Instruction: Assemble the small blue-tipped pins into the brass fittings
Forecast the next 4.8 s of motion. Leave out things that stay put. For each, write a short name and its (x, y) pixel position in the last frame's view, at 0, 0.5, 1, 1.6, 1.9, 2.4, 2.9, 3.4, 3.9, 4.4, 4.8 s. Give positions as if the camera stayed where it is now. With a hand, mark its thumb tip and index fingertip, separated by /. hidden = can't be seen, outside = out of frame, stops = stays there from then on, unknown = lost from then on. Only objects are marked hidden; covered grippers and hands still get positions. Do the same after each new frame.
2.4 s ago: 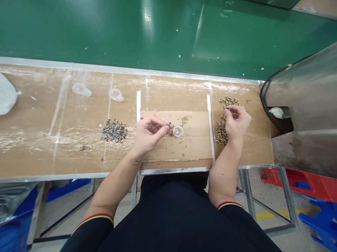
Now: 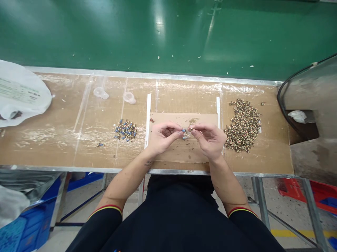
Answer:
small brass fitting: (191, 130) (188, 131) (187, 131) (187, 135) (186, 135) (188, 134) (189, 136) stops
left hand: (185, 133)/(182, 131) (186, 134)/(183, 132) (184, 135)/(178, 134) (183, 135)/(178, 140) (183, 136)/(178, 141) (183, 136)/(181, 141) (185, 138)/(184, 139) (185, 138)/(185, 139) (186, 140)/(185, 140) (186, 137)/(184, 135) (186, 139)/(186, 137)
right hand: (191, 130)/(192, 127) (186, 133)/(186, 133) (185, 134)/(185, 134) (185, 137)/(185, 137) (185, 136)/(185, 138) (187, 136)/(188, 129) (188, 136)/(187, 135) stops

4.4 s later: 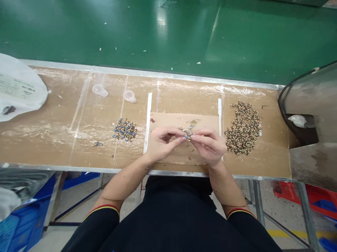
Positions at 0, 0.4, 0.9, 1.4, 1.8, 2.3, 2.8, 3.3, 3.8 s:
small blue-tipped pin: (187, 138) (187, 138) (187, 138) (187, 139) (186, 135) (123, 129) hidden hidden hidden
small blue-tipped pin: hidden hidden hidden hidden hidden (164, 138) (164, 138) (167, 134) (173, 122)
thin wooden toothpick: hidden hidden hidden hidden hidden (196, 131) (197, 127) (189, 137) (184, 134)
left hand: (188, 139)/(186, 136) (188, 141)/(188, 139) (187, 139)/(187, 140) (187, 140)/(188, 140) (187, 135)/(188, 135) (123, 128)/(120, 132) (156, 138)/(162, 138) (166, 132)/(168, 135) (172, 122)/(169, 121)
right hand: (190, 138)/(189, 137) (190, 139)/(188, 136) (189, 139)/(187, 138) (189, 139)/(187, 140) (189, 136)/(186, 136) (199, 134)/(194, 132) (198, 128)/(195, 131) (188, 140)/(188, 140) (185, 134)/(184, 137)

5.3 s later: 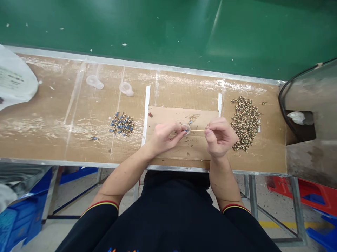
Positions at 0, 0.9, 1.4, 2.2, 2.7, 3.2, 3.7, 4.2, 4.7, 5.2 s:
small blue-tipped pin: (187, 132) (187, 131) (183, 129) (173, 120) (170, 118) (172, 118) (176, 121) (180, 124) stops
small brass fitting: hidden hidden hidden hidden hidden hidden (246, 107) (194, 117) (188, 121) (184, 123)
thin wooden toothpick: (198, 130) (197, 130) (190, 128) hidden hidden hidden hidden hidden hidden hidden
left hand: (186, 132)/(180, 136) (187, 132)/(179, 138) (182, 133)/(183, 135) (178, 122)/(171, 122) (177, 120)/(171, 120) (174, 118)/(169, 117) (179, 123)/(174, 120) (181, 127)/(179, 124) (181, 127)/(181, 126) (182, 128)/(178, 116)
right hand: (205, 129)/(204, 132) (204, 128)/(203, 132) (190, 128)/(189, 130) (230, 125)/(227, 126) (238, 123)/(235, 124) (255, 123)/(254, 124) (243, 108)/(245, 100) (192, 119)/(195, 115) (186, 122)/(188, 120) (184, 124)/(184, 124)

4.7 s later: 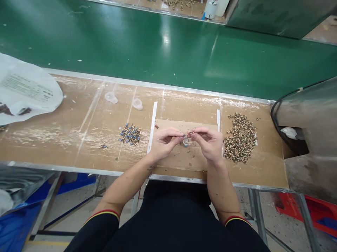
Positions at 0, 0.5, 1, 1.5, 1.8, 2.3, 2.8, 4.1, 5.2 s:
left hand: (185, 138)/(185, 137) (185, 139)/(182, 128) (185, 138)/(184, 137) (185, 136)/(186, 135) (183, 136)/(185, 135) (184, 137)/(185, 137) stops
right hand: (189, 134)/(191, 132) (188, 136)/(187, 135) (186, 136)/(186, 136) (186, 135)/(185, 135) (185, 135)/(184, 137) (185, 136)/(183, 138) (185, 136)/(182, 138) (184, 136)/(185, 136) (183, 137)/(182, 139)

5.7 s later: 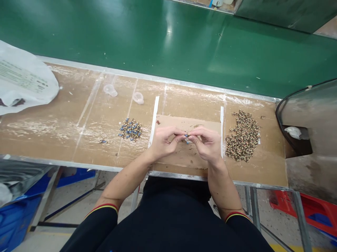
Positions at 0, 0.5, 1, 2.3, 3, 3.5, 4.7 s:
left hand: (186, 136)/(187, 138) (185, 136)/(187, 139) (184, 133)/(186, 134) (187, 135)/(188, 136) (113, 134)/(115, 133) (100, 146)/(105, 143) (125, 143)/(116, 128)
right hand: (186, 136)/(185, 137) (185, 137)/(184, 138) (193, 133)/(189, 129) (190, 133)/(187, 136) (206, 134)/(196, 129) (198, 134)/(192, 134) (200, 134)/(194, 134)

